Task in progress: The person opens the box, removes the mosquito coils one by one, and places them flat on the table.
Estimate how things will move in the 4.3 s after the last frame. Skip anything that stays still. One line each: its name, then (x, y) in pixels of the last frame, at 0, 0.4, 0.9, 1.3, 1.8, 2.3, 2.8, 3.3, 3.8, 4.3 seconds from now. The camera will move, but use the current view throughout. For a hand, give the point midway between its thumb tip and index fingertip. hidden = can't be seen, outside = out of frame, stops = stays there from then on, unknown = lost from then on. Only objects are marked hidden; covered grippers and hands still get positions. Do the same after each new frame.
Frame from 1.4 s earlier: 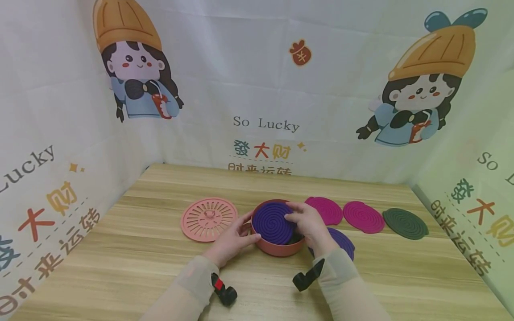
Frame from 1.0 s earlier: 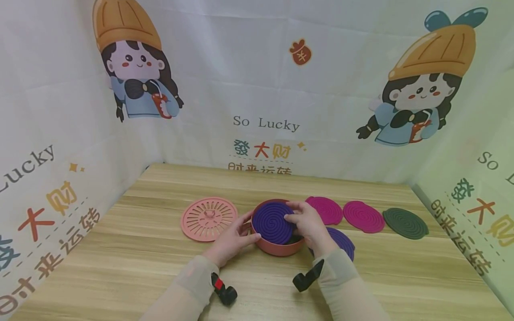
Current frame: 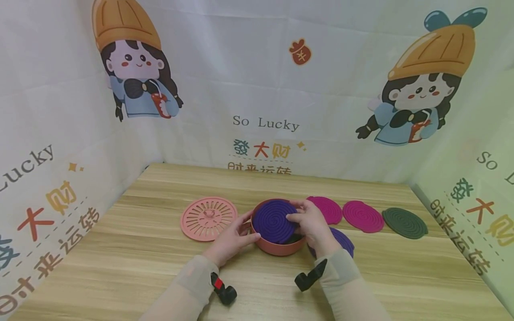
purple mosquito coil: (275, 221) (279, 218) (289, 216) (303, 215) (324, 218) (340, 224) (355, 229) (370, 235) (379, 243) (382, 248)
right hand: (280, 205) (285, 204) (296, 203) (307, 205) (326, 209) (342, 215) (356, 220) (368, 225) (375, 232) (378, 236)

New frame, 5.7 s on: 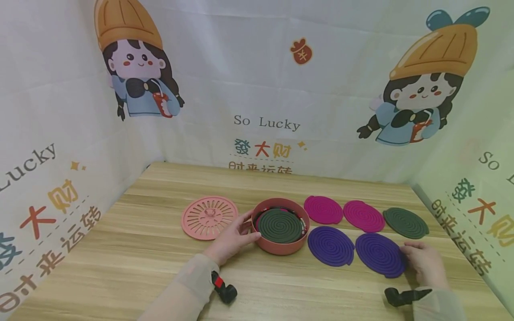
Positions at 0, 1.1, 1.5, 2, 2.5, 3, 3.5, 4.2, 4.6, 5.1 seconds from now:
right hand: (387, 238) (372, 218) (331, 207) (295, 202) (283, 202) (278, 205) stops

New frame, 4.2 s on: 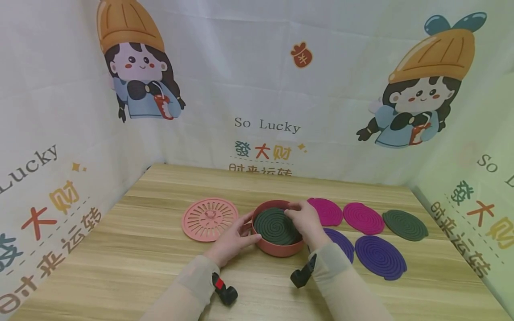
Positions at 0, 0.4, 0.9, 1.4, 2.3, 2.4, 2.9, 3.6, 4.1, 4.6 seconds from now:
dark green mosquito coil: (275, 226) (274, 225) (274, 224) (274, 224) (274, 224) (274, 224) (274, 224) (276, 220) (288, 214) (309, 215)
right hand: (279, 204) (280, 202) (278, 204) (277, 205) (277, 206) (277, 207) (276, 207) (281, 204) (294, 201) (311, 204)

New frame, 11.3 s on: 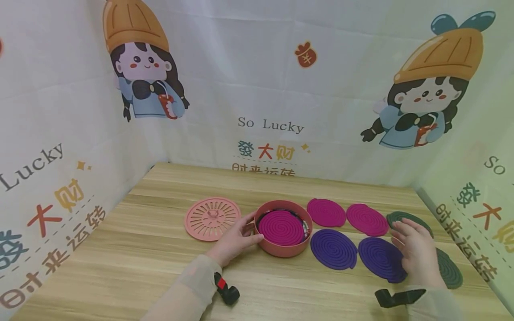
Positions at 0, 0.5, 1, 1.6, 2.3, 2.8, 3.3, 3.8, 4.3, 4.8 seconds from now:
right hand: (382, 215) (330, 200) (301, 196) (283, 203) (281, 206) (279, 204) (281, 202) (284, 200) (283, 202) (280, 204)

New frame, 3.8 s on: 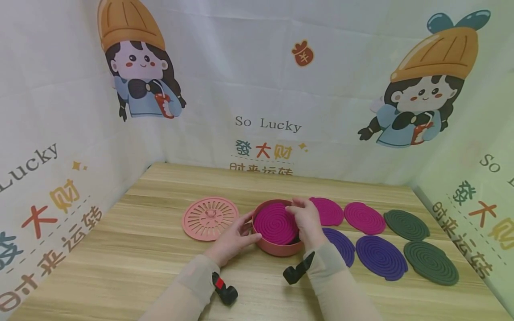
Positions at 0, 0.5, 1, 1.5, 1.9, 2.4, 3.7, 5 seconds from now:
magenta mosquito coil: (275, 224) (275, 223) (274, 221) (274, 220) (274, 220) (277, 217) (313, 222) (351, 269)
right hand: (282, 200) (280, 201) (278, 204) (277, 204) (277, 205) (282, 202) (313, 209) (347, 246)

